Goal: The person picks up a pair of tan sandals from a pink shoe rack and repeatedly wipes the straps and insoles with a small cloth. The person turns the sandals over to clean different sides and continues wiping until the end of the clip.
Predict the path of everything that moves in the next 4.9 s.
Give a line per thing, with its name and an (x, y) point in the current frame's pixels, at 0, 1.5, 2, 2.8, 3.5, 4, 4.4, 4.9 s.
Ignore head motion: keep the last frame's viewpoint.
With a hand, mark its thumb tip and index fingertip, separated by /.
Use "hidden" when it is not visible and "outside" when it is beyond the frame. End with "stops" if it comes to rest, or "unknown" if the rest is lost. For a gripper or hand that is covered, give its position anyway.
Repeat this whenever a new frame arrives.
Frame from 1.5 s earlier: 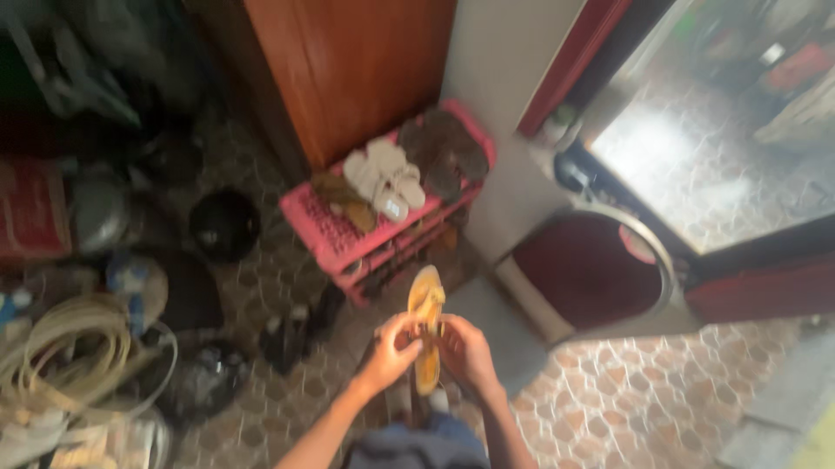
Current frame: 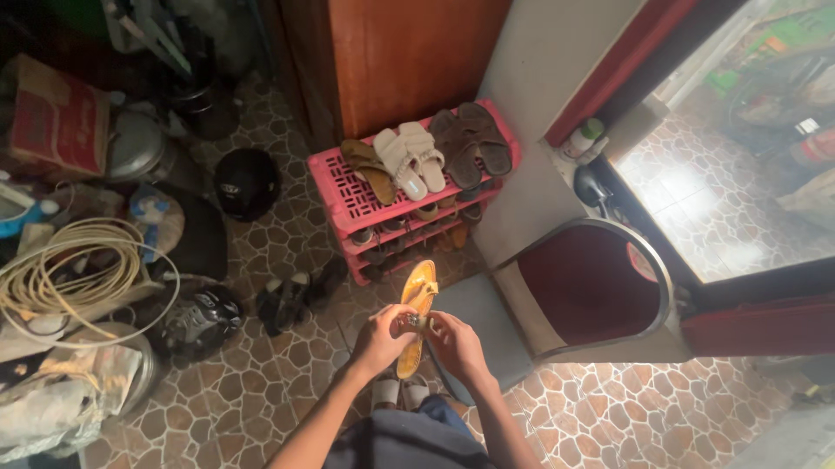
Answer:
tan strappy sandal: (416, 317) (382, 260) (391, 234) (408, 244) (456, 278) (496, 317) (502, 326) (435, 291)
left hand: (417, 335)/(414, 313) (382, 267)/(377, 245) (384, 242)/(370, 213) (388, 255)/(383, 239) (433, 265)/(443, 255) (477, 299)/(485, 296) (484, 314)/(485, 308) (416, 292)/(410, 287)
right hand: (427, 331)/(430, 315) (394, 265)/(396, 251) (404, 235)/(407, 226) (413, 250)/(420, 242) (445, 286)/(451, 281) (461, 337)/(500, 332) (488, 347)/(497, 338) (440, 310)/(437, 302)

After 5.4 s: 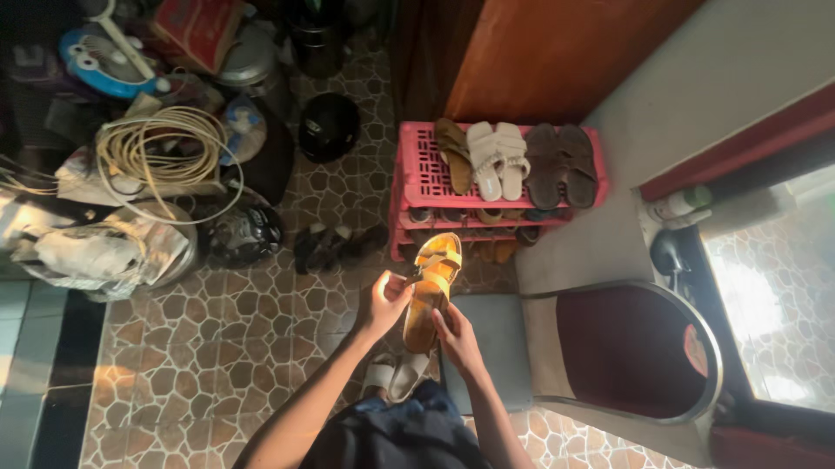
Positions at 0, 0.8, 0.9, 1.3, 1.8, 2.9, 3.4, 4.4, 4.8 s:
tan strappy sandal: (431, 292) (416, 271) (416, 268) (412, 263) (427, 274) (403, 275) (417, 277) (405, 287) (402, 289)
left hand: (413, 289)/(407, 286) (401, 262)/(391, 259) (402, 262)/(392, 257) (400, 257)/(392, 253) (411, 270)/(402, 266) (388, 271)/(380, 267) (404, 279)/(397, 269) (390, 283)/(387, 274) (390, 284)/(386, 276)
right hand: (433, 313)/(430, 309) (422, 277)/(419, 273) (420, 278)/(417, 273) (415, 275)/(413, 271) (430, 286)/(429, 284) (406, 289)/(413, 284) (415, 296)/(417, 289) (391, 316)/(416, 307) (391, 317)/(406, 308)

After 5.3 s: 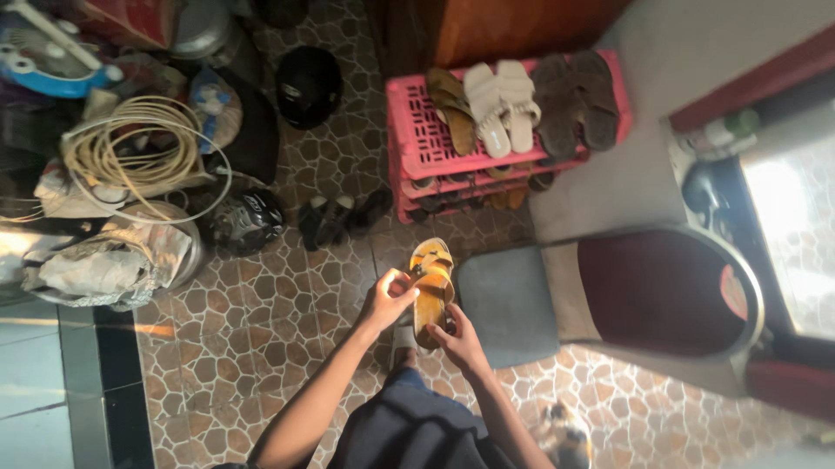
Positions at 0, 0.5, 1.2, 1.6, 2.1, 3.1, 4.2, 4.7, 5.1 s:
tan strappy sandal: (431, 292) (472, 313) (481, 288) (464, 265) (471, 239) (480, 234) (489, 265) (476, 276) (460, 280)
left hand: (416, 291)/(409, 284) (460, 319)/(455, 305) (469, 287)/(464, 291) (446, 261)/(446, 266) (450, 247)/(449, 255) (485, 252)/(482, 260) (473, 274)/(488, 245) (450, 281)/(457, 249) (437, 294)/(441, 258)
right hand: (428, 325)/(438, 307) (467, 354)/(485, 328) (473, 329)/(493, 308) (459, 305)/(478, 285) (464, 278)/(497, 256) (497, 275)/(499, 249) (493, 288)/(501, 273) (508, 299)/(513, 277) (487, 297)/(499, 285)

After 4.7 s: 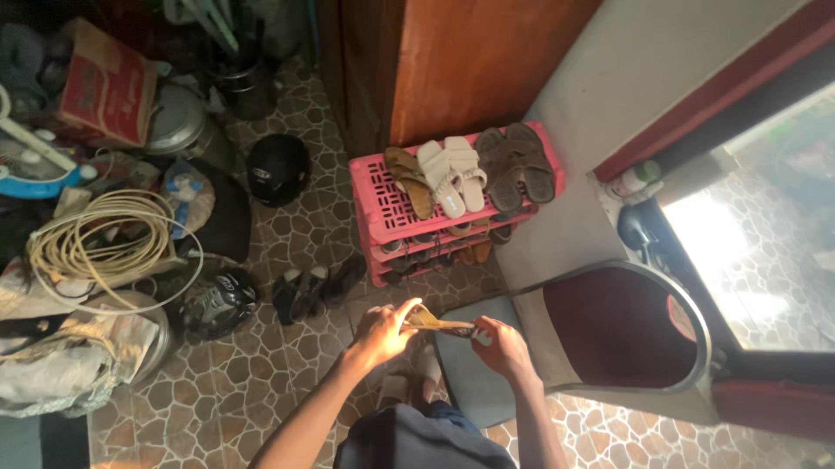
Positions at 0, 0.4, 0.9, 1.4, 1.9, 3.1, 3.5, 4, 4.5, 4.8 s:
tan strappy sandal: (440, 323) (425, 329) (466, 315) (404, 315) (402, 330) (425, 372) (397, 419) (371, 461) (447, 434) (496, 442)
left hand: (416, 331)/(419, 299) (406, 346)/(406, 310) (441, 324)/(434, 287) (378, 332)/(363, 324) (374, 354)/(361, 345) (428, 381)/(379, 341) (382, 417)/(346, 387) (339, 460)/(314, 431) (393, 444)/(372, 423) (462, 457)/(439, 438)
right hand: (472, 342)/(474, 321) (452, 342)/(461, 330) (495, 340)/(504, 333) (446, 330)/(449, 304) (449, 338)/(453, 316) (452, 409)/(450, 377) (430, 448)/(429, 415) outside/(406, 442) (484, 451)/(478, 422) (537, 466)/(535, 433)

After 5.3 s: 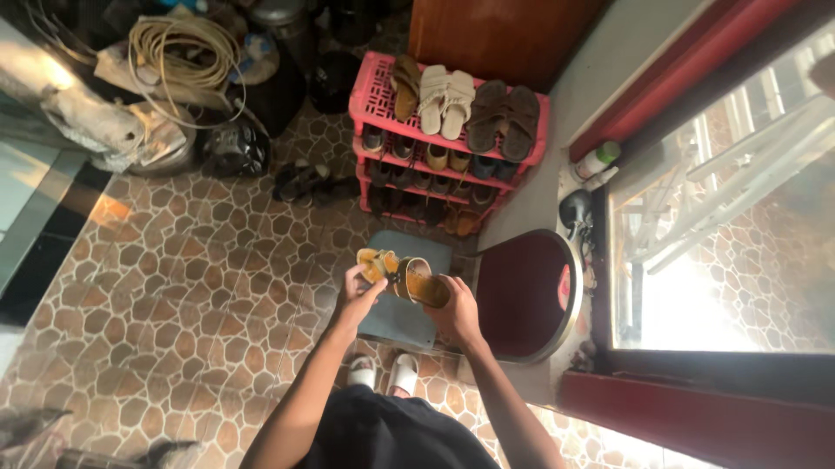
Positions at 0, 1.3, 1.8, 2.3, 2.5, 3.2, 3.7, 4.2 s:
tan strappy sandal: (403, 278) (514, 315) (535, 311) (532, 318) (524, 318) (512, 302) (508, 306) (538, 325)
left hand: (383, 282)/(365, 264) (484, 348)/(477, 328) (508, 339)/(497, 321) (524, 348)/(506, 317) (518, 340)/(501, 310) (507, 318)/(484, 299) (513, 321)/(482, 299) (539, 327)/(525, 315)
right hand: (426, 306)/(434, 277) (555, 354)/(556, 311) (574, 347)/(576, 303) (563, 354)/(565, 312) (548, 356)/(555, 315) (543, 337)/(558, 304) (543, 340)/(551, 301) (566, 361)/(575, 325)

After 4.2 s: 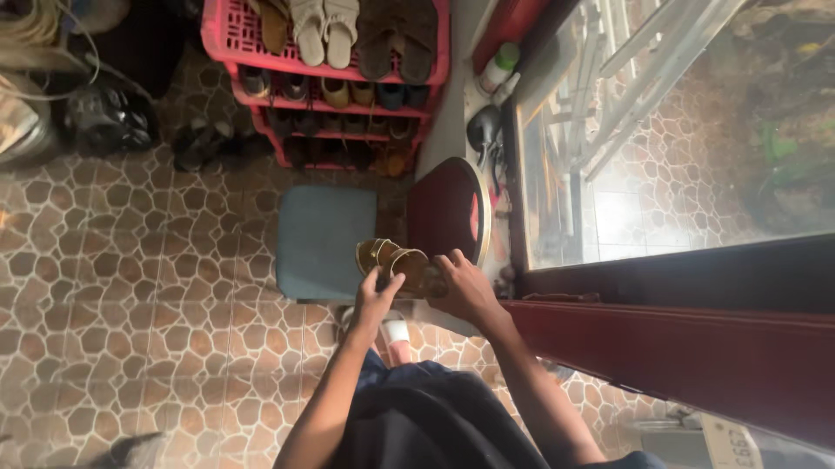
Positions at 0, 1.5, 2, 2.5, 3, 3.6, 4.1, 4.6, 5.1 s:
tan strappy sandal: (401, 268) (395, 241) (397, 215) (403, 223) (389, 229) (388, 239) (421, 244) (416, 256) (378, 250)
left hand: (402, 270)/(396, 261) (395, 250)/(389, 255) (410, 227)/(404, 237) (408, 230)/(397, 242) (408, 246)/(396, 251) (416, 255)/(403, 258) (421, 255)/(419, 261) (424, 269)/(420, 276) (383, 273)/(385, 274)
right hand: (432, 299)/(435, 259) (428, 280)/(427, 238) (442, 249)/(424, 223) (441, 264)/(426, 223) (438, 261)/(420, 227) (427, 266)/(415, 249) (441, 281)/(420, 258) (439, 303)/(425, 271) (399, 286)/(413, 247)

